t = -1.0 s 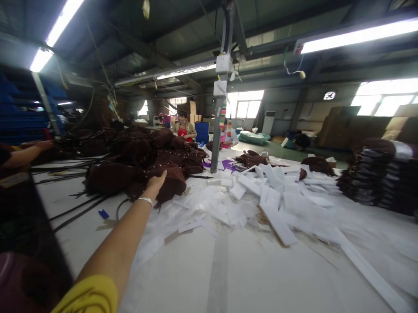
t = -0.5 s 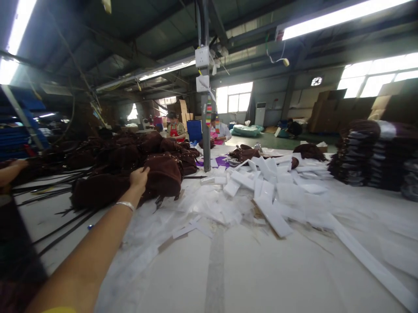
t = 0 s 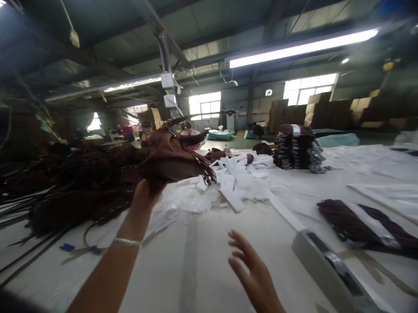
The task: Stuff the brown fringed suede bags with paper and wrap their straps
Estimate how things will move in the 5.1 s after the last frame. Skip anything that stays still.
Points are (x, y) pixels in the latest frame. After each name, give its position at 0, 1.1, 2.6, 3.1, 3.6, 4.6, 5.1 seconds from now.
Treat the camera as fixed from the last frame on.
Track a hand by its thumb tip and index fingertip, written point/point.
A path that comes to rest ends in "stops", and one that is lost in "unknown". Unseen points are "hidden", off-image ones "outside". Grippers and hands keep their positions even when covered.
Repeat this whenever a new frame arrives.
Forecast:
brown fringed suede bag: (171, 159) (251, 298) (243, 292) (251, 268) (254, 270) (261, 278) (260, 281)
left hand: (155, 174)/(157, 166) outside outside outside outside outside outside
right hand: (232, 257)/(233, 235) outside outside (277, 297)/(272, 301) (292, 312)/outside outside outside

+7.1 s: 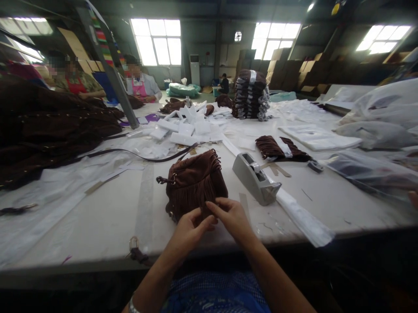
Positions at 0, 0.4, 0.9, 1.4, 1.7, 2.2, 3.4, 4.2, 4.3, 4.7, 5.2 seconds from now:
brown fringed suede bag: (195, 184) (194, 184) (205, 176) (209, 176) stops
left hand: (215, 214)/(216, 214) (205, 220)/(203, 221) (227, 171)/(234, 158) (230, 174)/(235, 164) (230, 175)/(235, 164) (231, 177)/(235, 165) (232, 178)/(236, 166) (229, 177)/(234, 165) (230, 176)/(234, 164) (224, 173)/(232, 160) (231, 177)/(235, 166)
right hand: (208, 204)/(212, 214) (224, 195)/(219, 195) (221, 197)/(211, 187) (220, 190)/(212, 183) (222, 193)/(215, 189) (219, 206)/(222, 209) (227, 204)/(229, 207) (231, 205)/(230, 209) (231, 231)/(231, 239) (222, 183)/(222, 172) (228, 214)/(231, 222)

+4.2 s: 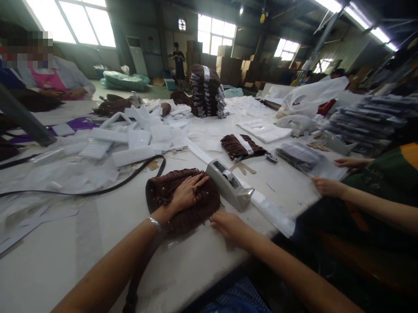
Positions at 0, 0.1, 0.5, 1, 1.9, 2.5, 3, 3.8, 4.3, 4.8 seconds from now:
left hand: (205, 193)/(207, 177) (205, 192)/(207, 177) (198, 189)/(204, 173) (206, 193)/(208, 178) (201, 189)/(204, 177) (202, 188)/(204, 176) (200, 185)/(201, 173) (197, 182)/(201, 174) stops
right hand: (213, 229)/(213, 234) (220, 266)/(223, 276) (199, 204)/(196, 191) (213, 245)/(218, 253) (223, 272)/(216, 260) (185, 225)/(179, 227) (206, 296)/(203, 303) (182, 229)/(183, 226) (200, 251)/(195, 231) (182, 220)/(179, 220)

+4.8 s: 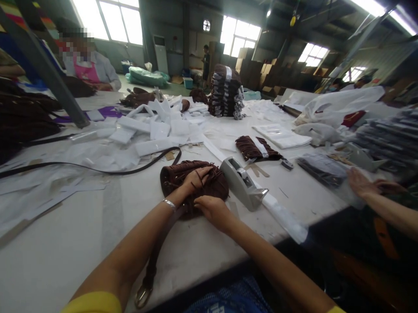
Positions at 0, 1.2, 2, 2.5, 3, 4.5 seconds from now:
right hand: (195, 206)/(193, 206) (199, 199)/(194, 202) (206, 204)/(200, 200) (214, 252)/(210, 256) (206, 234)/(202, 238) (209, 233)/(205, 211)

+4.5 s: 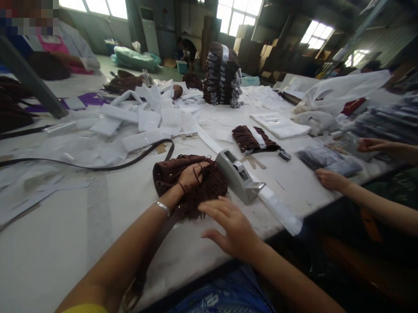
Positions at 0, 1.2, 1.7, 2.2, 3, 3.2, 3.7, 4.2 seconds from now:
right hand: (202, 234)/(198, 212) (209, 242)/(206, 248) (195, 216)/(191, 217) (207, 265)/(211, 262) (203, 284)/(213, 284) (204, 247)/(200, 236) (202, 229)/(198, 231) (206, 222)/(198, 215)

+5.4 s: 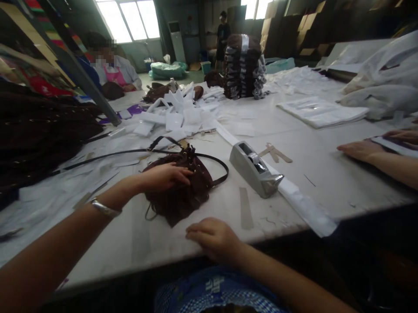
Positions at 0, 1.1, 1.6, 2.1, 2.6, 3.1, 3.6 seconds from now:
brown fringed suede bag: (178, 186) (181, 178) (180, 172) (183, 175) (182, 179) (186, 184) (190, 182)
left hand: (178, 183)/(191, 186) (186, 180)/(189, 170) (185, 176)/(187, 168) (183, 179)/(189, 172) (187, 179)/(191, 173) (188, 185)/(196, 177) (189, 181)/(194, 175)
right hand: (198, 240)/(187, 240) (186, 210)/(189, 214) (193, 251)/(182, 239) (186, 209)/(187, 213) (191, 216)/(185, 198) (195, 227)/(199, 230) (180, 238)/(177, 219)

